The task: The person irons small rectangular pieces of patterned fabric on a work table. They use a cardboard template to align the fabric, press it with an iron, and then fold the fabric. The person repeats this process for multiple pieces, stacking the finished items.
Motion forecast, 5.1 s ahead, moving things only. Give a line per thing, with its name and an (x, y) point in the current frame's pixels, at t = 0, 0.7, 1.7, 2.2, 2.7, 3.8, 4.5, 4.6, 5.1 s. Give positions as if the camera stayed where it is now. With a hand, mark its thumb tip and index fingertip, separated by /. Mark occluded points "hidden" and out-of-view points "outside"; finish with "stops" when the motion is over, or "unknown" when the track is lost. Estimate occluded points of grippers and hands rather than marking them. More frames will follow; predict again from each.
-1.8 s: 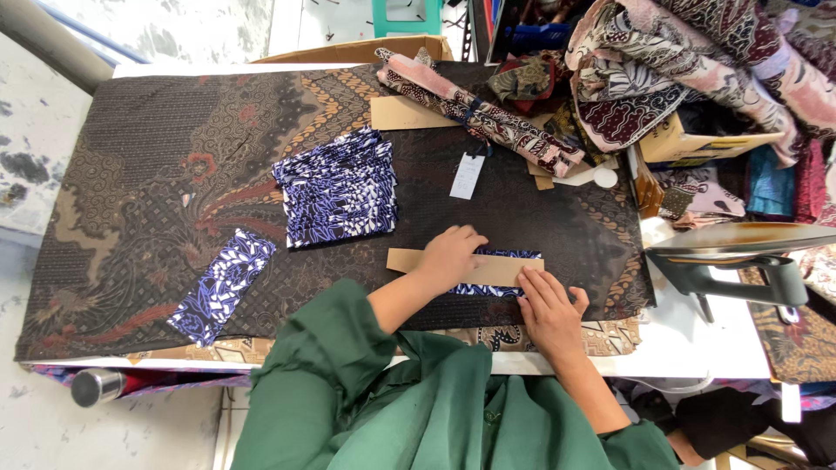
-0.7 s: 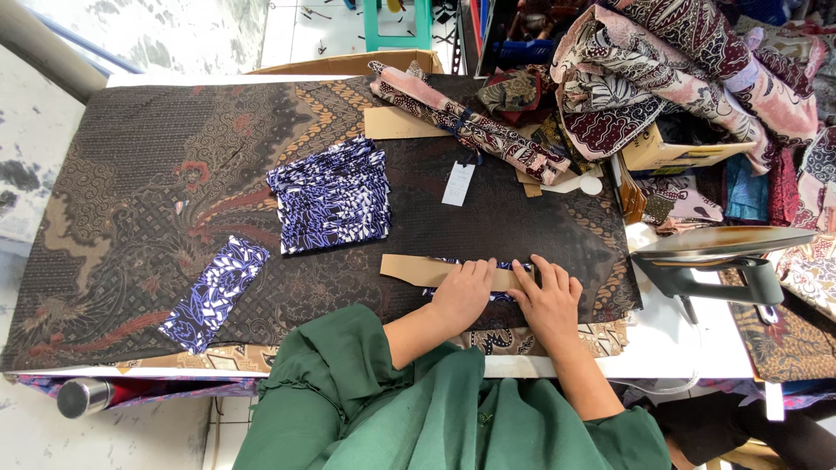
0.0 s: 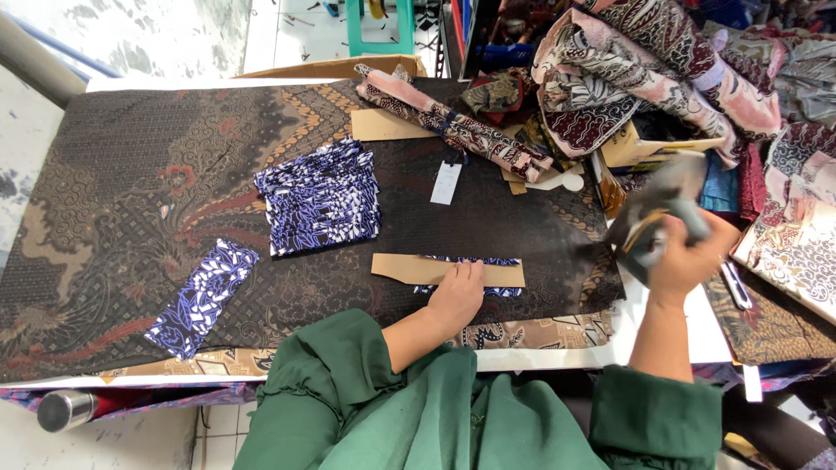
grey steam iron: (657, 219) (548, 252) (490, 253) (490, 249) (493, 257) (494, 247) (597, 312) (585, 315) (549, 305)
blue and white patterned fabric piece: (470, 277) (469, 294) (469, 294) (475, 299) (470, 302) (472, 298) (477, 284) (473, 283) (468, 283)
left hand: (472, 291)/(477, 263) (441, 265)/(440, 261) (427, 299)/(435, 290) (438, 321)/(446, 301) (443, 308)/(448, 297) (489, 340)/(499, 302) (486, 328)/(497, 299) (483, 319)/(496, 296) (452, 298)/(444, 290)
right hand: (671, 219)/(692, 216) (492, 244)/(507, 238) (437, 258)/(449, 247) (443, 255)/(456, 242) (500, 309)/(505, 289) (447, 255)/(473, 236) (567, 304)/(596, 305) (547, 307)/(579, 308) (501, 305)/(533, 298)

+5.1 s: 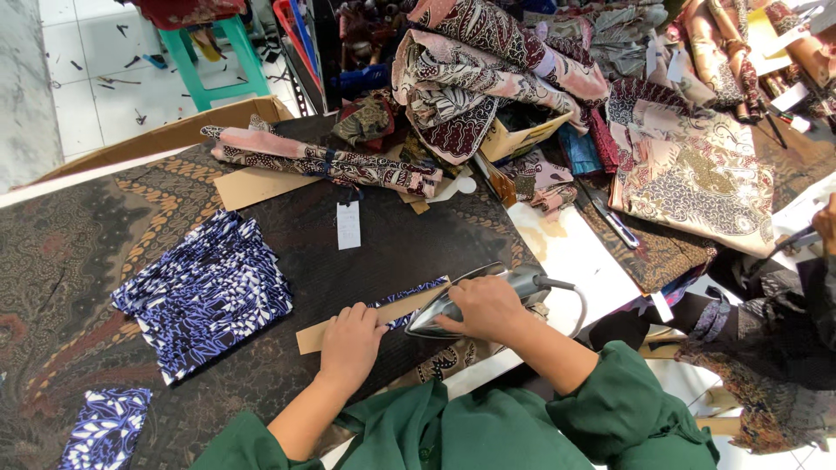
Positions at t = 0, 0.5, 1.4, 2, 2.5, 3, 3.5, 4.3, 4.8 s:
grey steam iron: (478, 303) (452, 307) (405, 305) (551, 235) (607, 225) stops
tapered cardboard template strip: (379, 316) (379, 316) (379, 316) (379, 316) (379, 308) (329, 357) (294, 258) (389, 246) (389, 246)
blue and white patterned fabric piece: (402, 307) (402, 307) (402, 307) (402, 307) (402, 307) (419, 301) (412, 297) (415, 292) (420, 292)
left hand: (386, 329)/(376, 324) (363, 335)/(352, 333) (346, 323)/(341, 312) (361, 358)/(359, 335) (335, 340)/(322, 317) (269, 376)/(268, 367) (233, 320)/(233, 311) (380, 303)/(378, 294) (395, 301)/(398, 284)
right hand: (436, 320)/(462, 301) (414, 336)/(437, 307) (359, 339)/(382, 313) (554, 215)/(571, 214) (594, 232)/(626, 213) (447, 277)/(442, 276) (444, 308)/(445, 296) (449, 272)/(449, 265) (451, 279)/(444, 274)

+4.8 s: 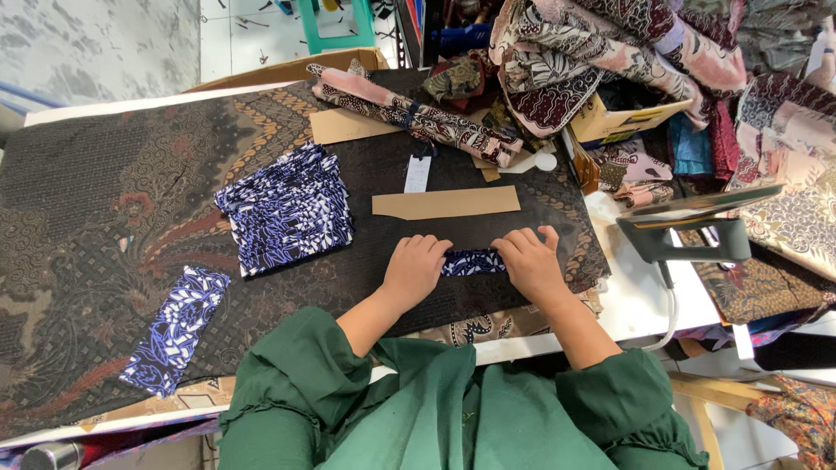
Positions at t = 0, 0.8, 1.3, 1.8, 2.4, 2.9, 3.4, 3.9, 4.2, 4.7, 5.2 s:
grey steam iron: (692, 225) (692, 225) (692, 225) (692, 225) (680, 222) (573, 269) (546, 268) (515, 261) (501, 263) (454, 262) (463, 273)
blue and white patterned fabric piece: (470, 262) (467, 274) (465, 275) (462, 273) (444, 274) (454, 272) (454, 283) (437, 283) (428, 282) hidden hidden
left hand: (443, 261)/(449, 245) (428, 290)/(439, 269) (422, 293)/(431, 277) (454, 297)/(480, 270) (445, 295)/(476, 275) (438, 297)/(457, 275) (420, 295)/(430, 276) (412, 296)/(421, 278) (399, 294)/(411, 276) (536, 409)/(524, 395) (547, 425)/(558, 414)
right hand: (502, 253)/(496, 247) (512, 277)/(496, 269) (515, 277)/(497, 267) (524, 287)/(508, 267) (690, 223)/(720, 219) (522, 266)/(552, 260) (503, 276)/(529, 268) (474, 276)/(498, 262) (459, 275)/(484, 263) (408, 272)/(431, 256) (418, 275)/(439, 258)

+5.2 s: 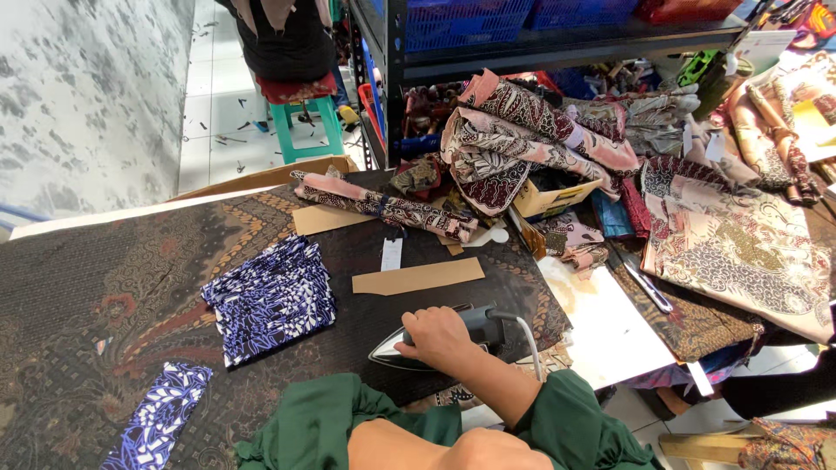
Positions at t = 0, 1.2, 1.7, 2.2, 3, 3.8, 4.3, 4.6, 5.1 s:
grey steam iron: (438, 339) (610, 293) hidden hidden hidden (627, 287) stops
blue and white patterned fabric piece: hidden (434, 341) (272, 341) (279, 336) (262, 341) hidden hidden hidden hidden
blue and white patterned fabric piece: (159, 416) (159, 416) (159, 416) (159, 416) (159, 416) (221, 377) (254, 357) (444, 376) (447, 352)
left hand: outside/(537, 466) (403, 355)/(393, 347) (241, 356)/(235, 350) (241, 347)/(234, 348) (226, 349)/(218, 341) unknown
right hand: (397, 348)/(415, 330) (638, 249)/(639, 261) unknown

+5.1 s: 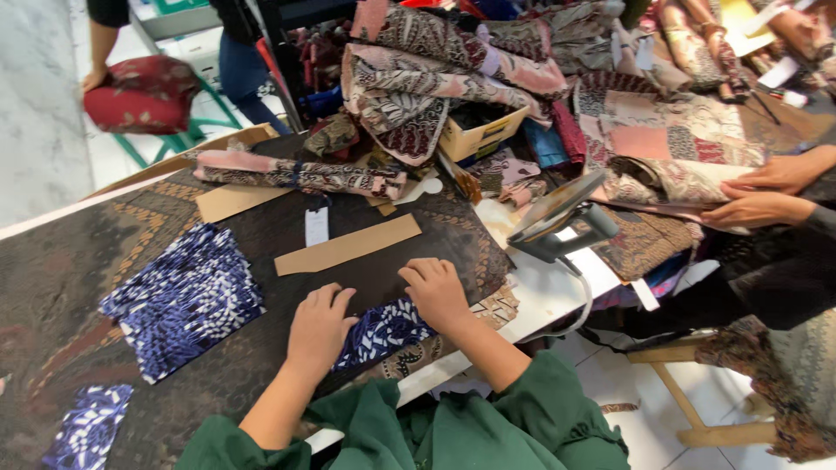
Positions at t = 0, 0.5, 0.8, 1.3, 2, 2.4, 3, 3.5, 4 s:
tapered cardboard template strip: (347, 245) (347, 245) (351, 245) (352, 234) (363, 317) (361, 306) (359, 308) (363, 305) (359, 311)
blue and white patterned fabric piece: (381, 332) (373, 313) (375, 302) (363, 298) (363, 298) (363, 298) (363, 298) (375, 299) (367, 304)
left hand: (359, 328)/(354, 300) (369, 345)/(354, 302) (375, 341)/(352, 298) (296, 298)/(275, 268) (363, 367)/(341, 332) (351, 352)/(335, 321) (338, 334)/(331, 319) (377, 287)/(373, 277) (365, 317)/(367, 292)
right hand: (410, 294)/(405, 278) (398, 320)/(401, 280) (399, 247)/(388, 227) (407, 240)/(395, 227) (415, 313)/(409, 290) (415, 307)/(410, 283) (418, 299)/(412, 280) (417, 286)/(414, 277) (412, 290)/(400, 272)

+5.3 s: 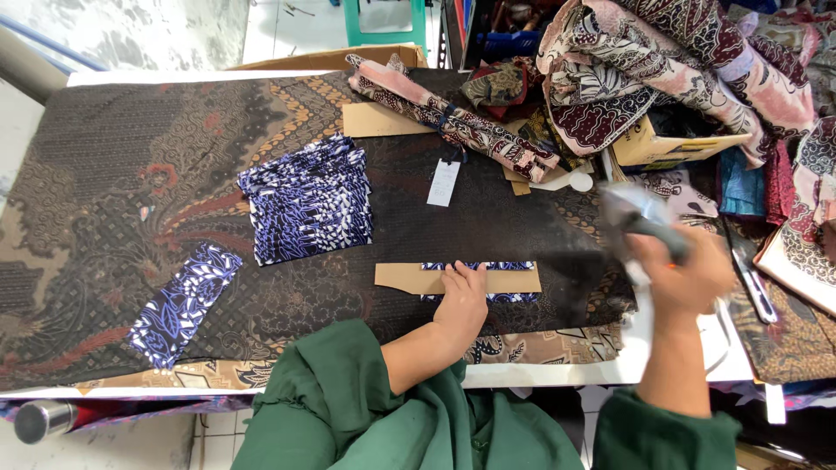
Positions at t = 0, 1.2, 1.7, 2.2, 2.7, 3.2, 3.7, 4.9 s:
grey steam iron: (647, 235) (502, 256) (490, 249) (498, 253) (498, 253) (501, 254) (628, 311) (514, 314)
blue and white patterned fabric piece: (479, 282) (462, 296) (482, 300) (495, 296) (485, 301) (472, 292) (485, 281) (471, 283)
left hand: (468, 298)/(480, 265) (402, 283)/(414, 262) (452, 326)/(459, 305) (461, 310)/(465, 296) (507, 349)/(516, 311) (503, 345)/(512, 312) (504, 341)/(514, 307) (425, 301)/(418, 295)
right hand: (634, 244)/(671, 242) (451, 255)/(472, 244) (441, 260)/(456, 236) (530, 304)/(530, 291) (523, 289)/(528, 278) (449, 250)/(471, 235) (592, 287)/(615, 292) (467, 301)/(488, 301)

